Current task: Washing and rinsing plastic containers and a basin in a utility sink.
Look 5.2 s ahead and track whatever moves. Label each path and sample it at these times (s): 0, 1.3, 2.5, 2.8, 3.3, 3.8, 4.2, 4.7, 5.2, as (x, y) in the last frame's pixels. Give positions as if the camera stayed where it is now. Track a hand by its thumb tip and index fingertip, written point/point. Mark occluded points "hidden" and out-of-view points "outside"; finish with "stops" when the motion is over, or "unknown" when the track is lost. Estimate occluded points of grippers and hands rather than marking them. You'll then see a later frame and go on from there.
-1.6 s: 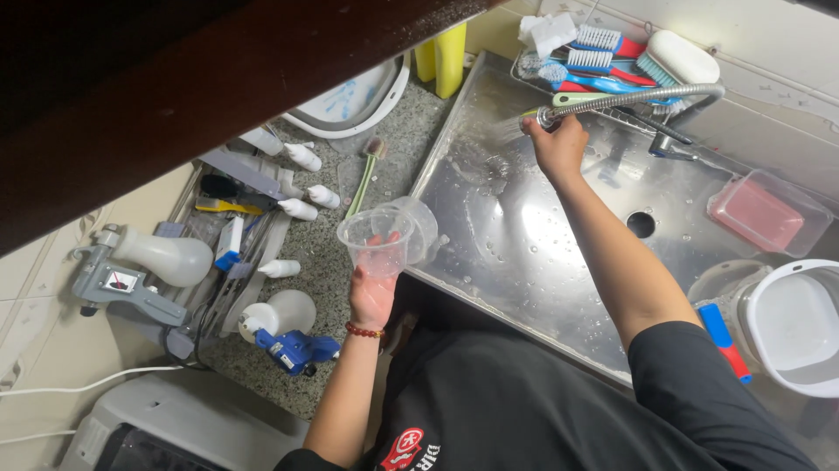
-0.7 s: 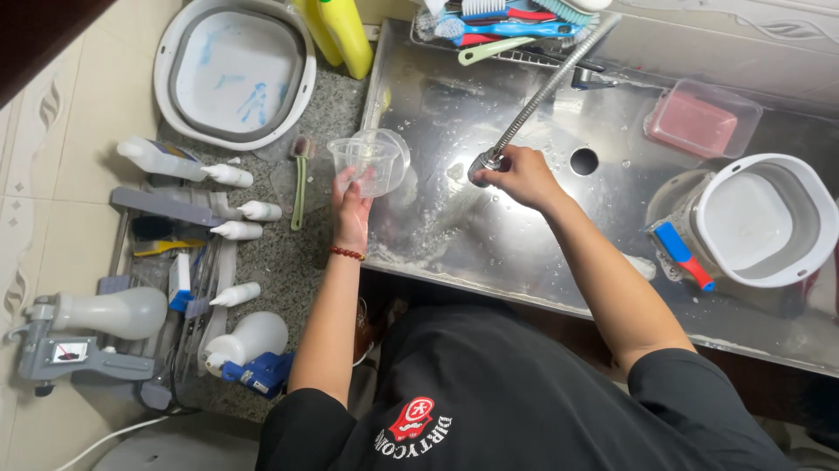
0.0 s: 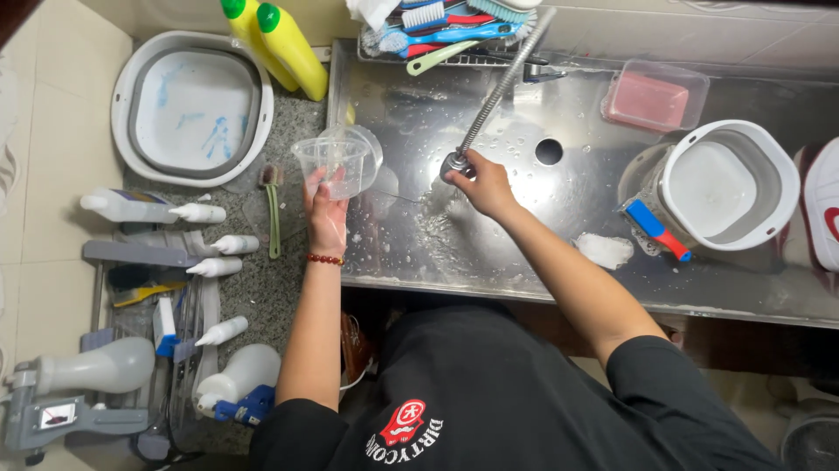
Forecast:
clear plastic cup: (328, 166) (321, 209) (236, 255) (237, 252) (306, 207) (368, 181) (331, 167) (362, 161) (404, 155)
clear plastic cup: (358, 156) (349, 196) (301, 224) (304, 220) (351, 194) (389, 178) (360, 163) (383, 158) (411, 151)
flexible metal faucet sprayer: (459, 162) (452, 152) (452, 152) (452, 152) (452, 152) (452, 152) (422, 120) (460, 165) (583, 188)
blue and red scrub brush: (655, 229) (597, 198) (339, 218) (335, 232) (465, 242) (622, 161) (619, 146) stops
left hand: (322, 186)/(324, 165) (308, 240)/(316, 214) (263, 290)/(268, 254) (262, 289)/(268, 250) (308, 237)/(316, 211) (367, 193)/(359, 186) (338, 189)/(327, 176) (353, 176)/(350, 165) (390, 169)/(387, 160)
right hand: (445, 176)/(460, 158) (588, 206)/(595, 186) (369, 224)/(349, 220) (356, 218)/(338, 219) (487, 233)/(464, 233) (567, 167)/(595, 134) (404, 130)/(417, 115) (450, 178)/(452, 163) (580, 208)/(571, 187)

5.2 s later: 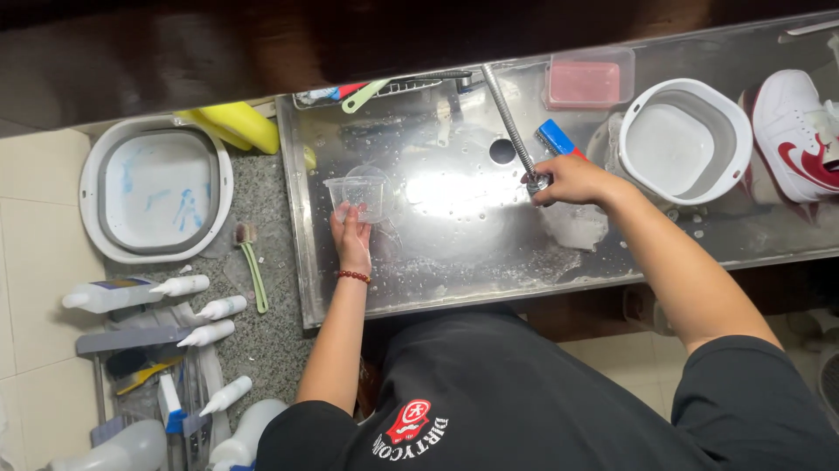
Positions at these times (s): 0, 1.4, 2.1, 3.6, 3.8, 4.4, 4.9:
clear plastic cup: (351, 198) (312, 199) (320, 192) stops
clear plastic cup: (371, 187) (341, 193) (348, 139) stops
flexible metal faucet sprayer: (536, 182) (440, 159) (479, 161) (453, 176) (484, 167) (505, 171) (505, 171)
white and grey collapsible basin: (684, 141) (684, 141) (684, 141) (675, 121) (564, 173) (492, 202) (497, 216)
left hand: (351, 210)/(348, 202) (317, 207)/(308, 203) (340, 201)/(302, 204) (446, 179)/(435, 152) (492, 171)/(485, 155) (481, 184)/(473, 150) (450, 221)/(448, 217)
right hand: (535, 202)/(524, 184) (428, 177)/(431, 153) (471, 178)/(466, 153) (697, 175)/(695, 168) (617, 201)/(612, 198) (530, 231)/(526, 227) (548, 196)/(558, 178)

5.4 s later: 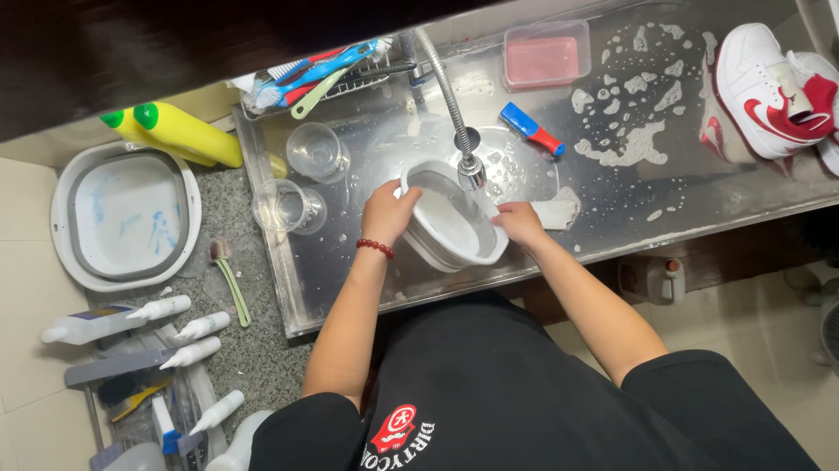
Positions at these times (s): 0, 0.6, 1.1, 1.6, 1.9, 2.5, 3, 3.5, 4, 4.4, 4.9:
white and grey collapsible basin: (451, 215) (462, 207) (478, 202) (474, 201) (476, 200) (476, 199) (472, 192) (478, 192) (478, 183) (509, 171) (529, 164)
white sponge: (556, 212) (543, 200) hidden hidden hidden hidden hidden (537, 155) (556, 164) hidden hidden
left hand: (420, 187)/(402, 181) (409, 210)/(409, 189) (423, 212)/(416, 188) (417, 206)/(411, 182) (420, 205)/(416, 181) (420, 203)/(417, 180) (419, 202)/(412, 180) (470, 233)/(464, 210) (476, 231)/(479, 233) (509, 218)/(506, 208) (535, 229)/(525, 214)
right hand: (494, 222)/(494, 214) (545, 217)/(549, 191) (461, 198)/(473, 180) (485, 227)/(477, 223) (458, 196)/(461, 180) (497, 201)/(495, 197) (462, 230)/(454, 223) (537, 170)/(544, 152) (547, 172)/(558, 161) (541, 140)/(532, 135) (548, 157)/(578, 127)

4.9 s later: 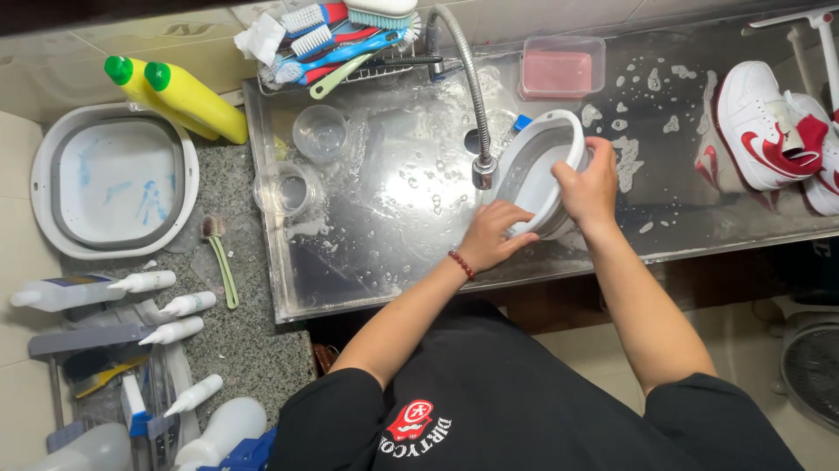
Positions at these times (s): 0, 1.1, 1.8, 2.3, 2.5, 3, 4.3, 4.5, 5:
clear plastic cup: (321, 133) (321, 133) (321, 133) (368, 187) (363, 161) (301, 141) (353, 152) stops
flexible metal faucet sprayer: (484, 171) (506, 149) (501, 161) (501, 161) (501, 161) (501, 161) (501, 161) (499, 160) (481, 156)
white and grey collapsible basin: (537, 174) (506, 201) (480, 211) (489, 210) (489, 210) (487, 208) (464, 190) (446, 185) (416, 156)
left hand: (534, 239)/(526, 223) (517, 173)/(504, 140) (421, 214)/(415, 196) (380, 209)/(379, 204) (357, 178)/(360, 177) (303, 167)/(292, 153) (448, 206)/(413, 168) (451, 207)/(412, 160) (428, 204)/(411, 151)
right hand: (554, 169)/(585, 142) (553, 210)/(547, 185) (531, 206)/(532, 196) (536, 212)/(537, 201) (536, 214)/(536, 203) (534, 216)/(535, 203) (500, 219)/(524, 192) (484, 179)/(512, 132) (474, 170)/(473, 145)

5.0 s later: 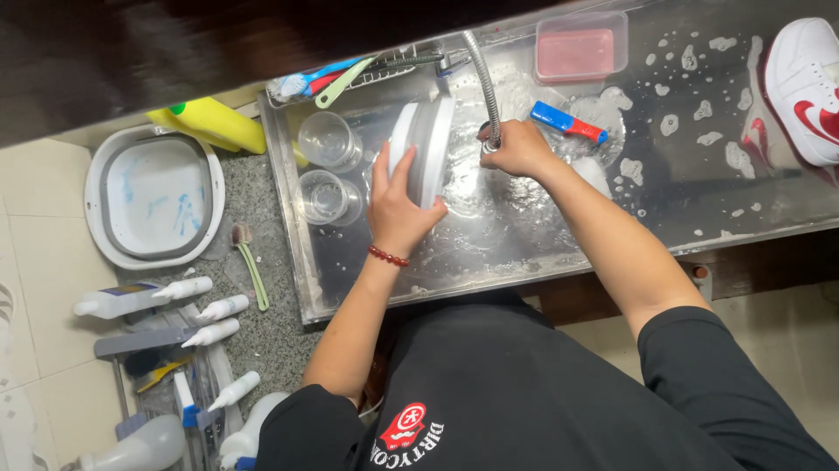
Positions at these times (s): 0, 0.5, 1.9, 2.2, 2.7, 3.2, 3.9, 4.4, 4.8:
flexible metal faucet sprayer: (493, 145) (439, 136) (434, 140) (435, 148) (437, 170) (504, 145) (455, 157) (475, 166) (480, 163)
white and grey collapsible basin: (421, 153) (430, 188) (422, 194) (446, 198) (460, 177) (469, 172) (485, 192) (459, 178) (465, 188)
left hand: (437, 201)/(415, 149) (382, 209)/(376, 185) (391, 190)/(368, 163) (381, 201)/(389, 197) (395, 196)/(409, 182) (406, 196)/(418, 183) (423, 201)/(434, 186) (414, 199)/(409, 173) (421, 210)/(408, 178)
right hand: (485, 161)/(483, 135) (430, 154)/(431, 130) (422, 155)/(427, 131) (426, 159)/(430, 136) (423, 176)/(430, 157) (491, 171)/(495, 148) (435, 183)/(440, 160) (459, 189)/(462, 157) (481, 78)/(482, 57)

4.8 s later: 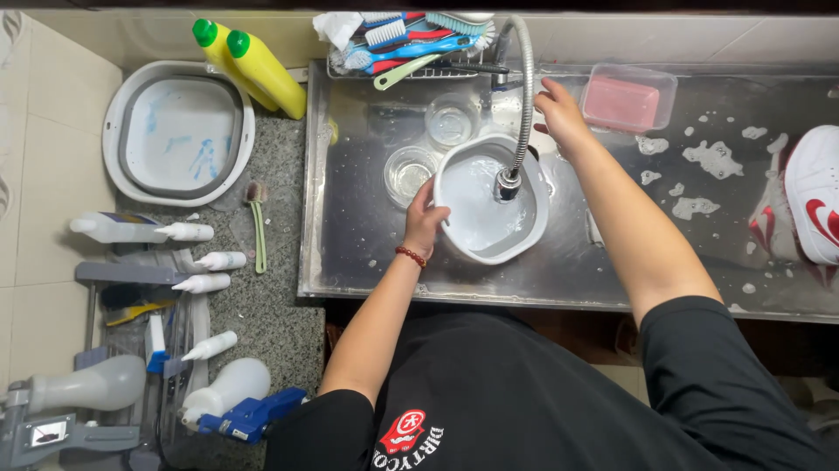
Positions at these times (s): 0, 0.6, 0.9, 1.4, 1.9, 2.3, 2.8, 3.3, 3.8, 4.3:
clear plastic cup: (410, 175) (410, 175) (410, 175) (410, 175) (410, 175) (410, 175) (410, 175) (410, 175) (410, 175) (301, 146)
clear plastic cup: (451, 119) (451, 119) (451, 119) hidden hidden hidden (521, 132) (451, 134) (362, 100) (357, 100)
white and grey collapsible basin: (490, 199) (484, 181) (485, 188) (477, 171) (481, 185) (430, 214) (368, 228) (333, 232) (315, 250) (311, 246)
left hand: (444, 209)/(437, 176) (491, 208)/(471, 165) (489, 208)/(474, 171) (465, 222)/(461, 186) (460, 248)/(462, 213) (436, 270)/(406, 236) (352, 272)/(322, 249) (301, 275)/(273, 252) (281, 295)/(255, 274) (276, 289)/(249, 272)
right hand: (532, 99)/(537, 80) (522, 73)/(516, 82) (521, 92)/(525, 77) (512, 116)/(520, 99) (535, 123)/(547, 106) (519, 187)/(525, 165) (533, 147)/(522, 152) (439, 168)/(452, 157) (370, 139)/(382, 114) (373, 166)/(370, 162)

